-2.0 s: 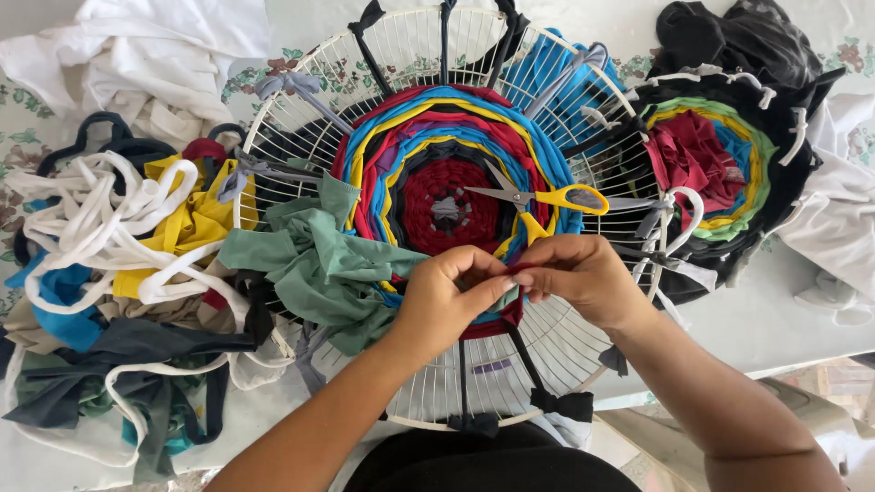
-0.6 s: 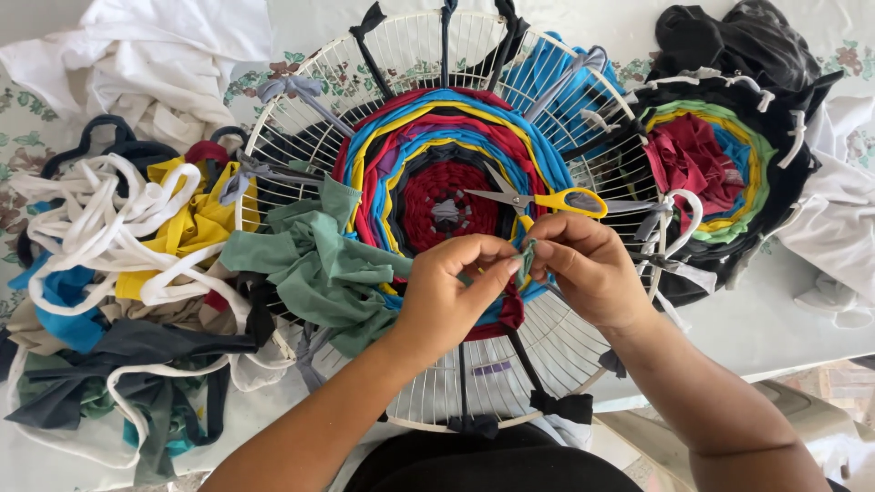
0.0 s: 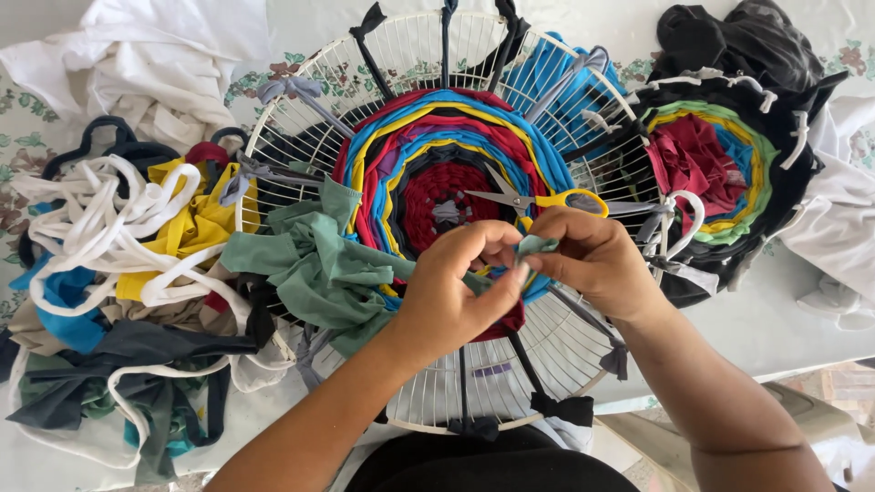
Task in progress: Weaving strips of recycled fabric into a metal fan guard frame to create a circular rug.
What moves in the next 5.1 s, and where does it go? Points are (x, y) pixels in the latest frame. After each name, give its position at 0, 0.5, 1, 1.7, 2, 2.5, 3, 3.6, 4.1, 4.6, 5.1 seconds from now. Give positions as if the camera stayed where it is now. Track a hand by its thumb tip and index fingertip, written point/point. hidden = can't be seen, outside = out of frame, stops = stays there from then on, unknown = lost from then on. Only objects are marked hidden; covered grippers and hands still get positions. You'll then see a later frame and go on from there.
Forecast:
sage green fabric strip: (325, 268) (324, 268) (323, 267) (323, 266) (323, 267) (323, 265) (316, 256) (344, 305) (307, 262) (318, 285) (366, 273)
left hand: (526, 271)/(519, 243) (533, 284)/(522, 268) (526, 263)/(526, 255) (527, 275)/(519, 270) (527, 280)/(525, 274) (527, 278)/(525, 274) (458, 319)/(466, 295) (422, 212)/(414, 217) (253, 173)/(256, 205) (389, 204)/(388, 199) (394, 199)/(404, 193)
right hand: (534, 263)/(534, 251) (541, 264)/(538, 258) (557, 235)/(544, 242) (547, 248)/(538, 248) (547, 254)/(535, 255) (551, 242)/(539, 256) (604, 168)/(584, 182) (513, 210)/(498, 217) (601, 147)/(590, 162) (535, 188)/(523, 192) (436, 237)/(436, 232)

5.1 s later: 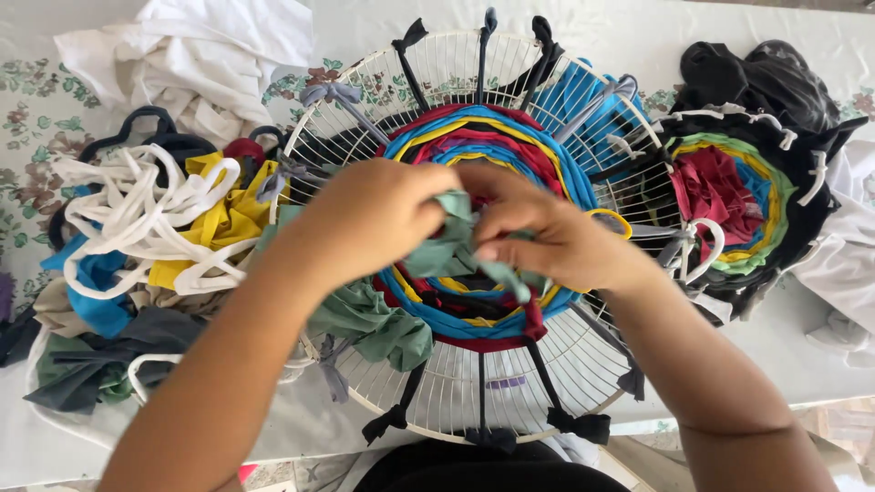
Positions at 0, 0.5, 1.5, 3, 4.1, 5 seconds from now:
sage green fabric strip: (403, 280) (354, 288) (379, 277) (500, 213) (514, 218) (502, 224)
left hand: (434, 210)/(443, 204) (347, 205)/(356, 216) (364, 202)/(375, 203) (313, 171)/(328, 186) (416, 228)/(417, 221) (433, 220)/(447, 198)
right hand: (475, 250)/(475, 244) (535, 219)/(530, 223) (595, 166)/(581, 175) (573, 162)/(570, 158) (563, 186)/(556, 194) (499, 250)/(502, 245)

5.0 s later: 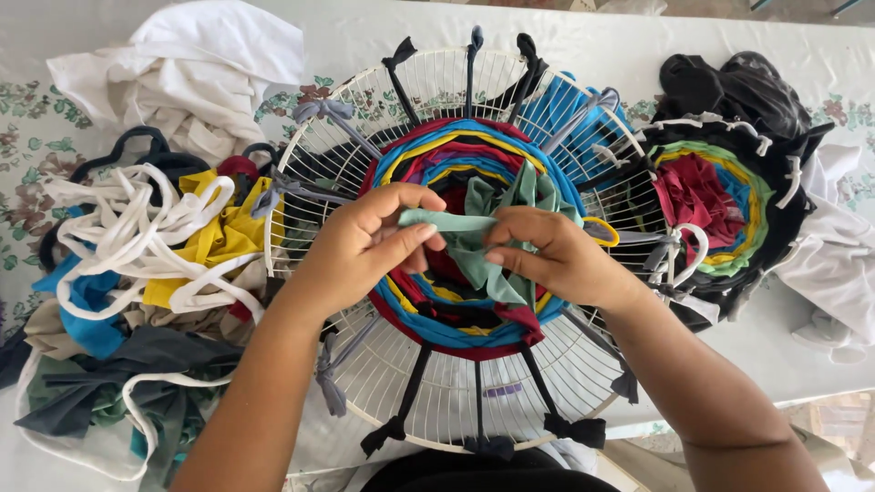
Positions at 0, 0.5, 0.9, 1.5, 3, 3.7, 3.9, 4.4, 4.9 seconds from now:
sage green fabric strip: (492, 235) (495, 231) (517, 225) (518, 232) (518, 220) (521, 219) (521, 215) (512, 221) (505, 231)
left hand: (425, 232)/(438, 211) (399, 171)/(397, 156) (516, 249)/(511, 232) (514, 244)/(506, 222) (502, 236)/(497, 228) (509, 254)/(506, 243) (507, 263)/(506, 248) (502, 250)/(494, 240) (499, 248)/(499, 222)
right hand: (490, 260)/(493, 255) (531, 209)/(532, 213) (533, 214)/(528, 220) (535, 231)/(526, 226) (519, 243)/(532, 235) (530, 250)/(528, 232) (522, 255)/(523, 244) (514, 248)/(512, 241) (517, 235)/(510, 233)

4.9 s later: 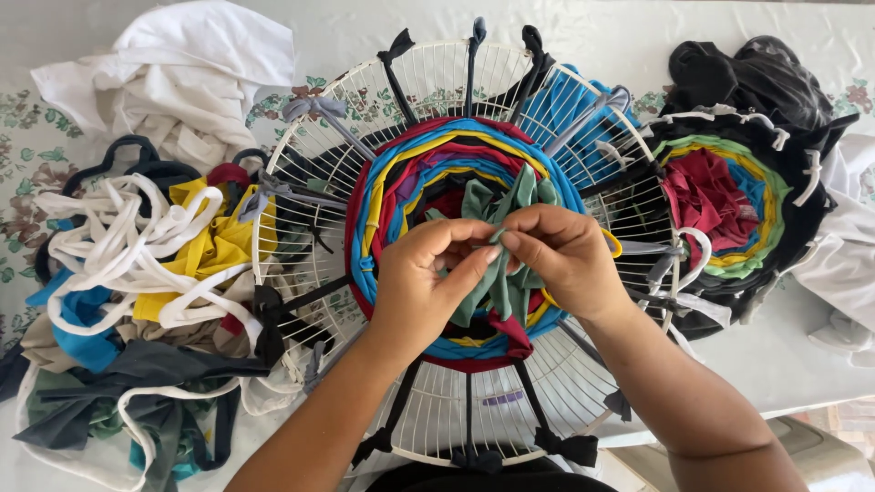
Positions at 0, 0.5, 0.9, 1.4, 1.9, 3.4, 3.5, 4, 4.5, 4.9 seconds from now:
sage green fabric strip: (498, 235) (497, 229) (499, 225) (517, 240) (488, 264) (483, 269) (494, 265) (485, 265) (494, 256) (495, 246)
left hand: (490, 255)/(490, 228) (490, 257)/(480, 247) (480, 258)/(482, 247) (441, 238)/(437, 235) (460, 259)/(457, 247) (454, 266)/(459, 264) (440, 257)/(444, 260) (476, 256)/(473, 248) (481, 296)/(480, 277) (473, 300)/(477, 288)
right hand: (511, 238)/(505, 237) (508, 254)/(510, 249) (515, 259)/(507, 236) (641, 148)/(619, 152) (493, 270)/(483, 220) (484, 288)/(476, 271) (526, 244)/(519, 251) (501, 268)/(504, 241) (500, 282)/(503, 275) (503, 287)/(506, 287)

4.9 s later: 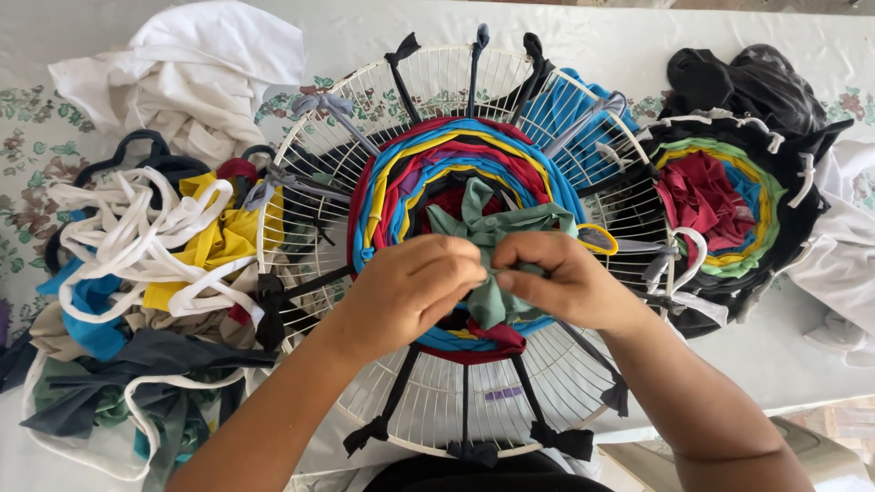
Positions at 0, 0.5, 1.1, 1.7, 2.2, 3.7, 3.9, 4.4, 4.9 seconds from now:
sage green fabric strip: (495, 243) (507, 267) (540, 253) (553, 224) (494, 253) (520, 244) (485, 262) (524, 240) (512, 237)
left hand: (474, 295)/(477, 283) (460, 304)/(473, 291) (454, 254)/(455, 250) (529, 273)/(539, 279) (473, 259)/(489, 246) (425, 248)/(428, 266) (449, 263)/(448, 281) (460, 259)/(447, 279) (483, 271)/(466, 282)
right hand: (503, 283)/(505, 284) (544, 236)/(537, 246) (635, 131)/(611, 145) (649, 75)/(622, 91) (502, 274)/(500, 245) (690, 94)/(671, 116) (482, 254)/(470, 225) (474, 317)/(460, 300) (503, 293)/(502, 277)

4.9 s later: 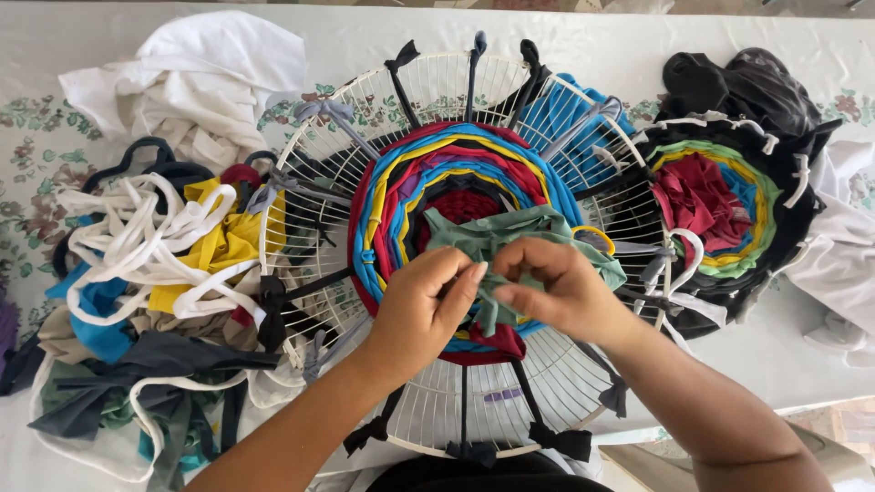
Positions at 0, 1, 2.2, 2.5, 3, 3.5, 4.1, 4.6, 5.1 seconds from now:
sage green fabric strip: (513, 239) (519, 241) (528, 269) (502, 272) (525, 267) (530, 255) (539, 270) (513, 267) (510, 264)
left hand: (484, 273)/(467, 284) (483, 278)/(467, 281) (318, 222)/(318, 241) (438, 244)/(427, 264) (448, 247)/(446, 272) (476, 275)/(469, 280) (424, 253)/(424, 264) (474, 286)/(464, 277) (486, 305)/(473, 288)
right hand: (503, 295)/(502, 279) (500, 304)/(495, 288) outside/(857, 151) (509, 275)/(494, 222) (603, 193)/(595, 223) (485, 303)/(500, 292) (591, 193)/(599, 169) (485, 276)/(486, 265) (515, 277)/(509, 285)

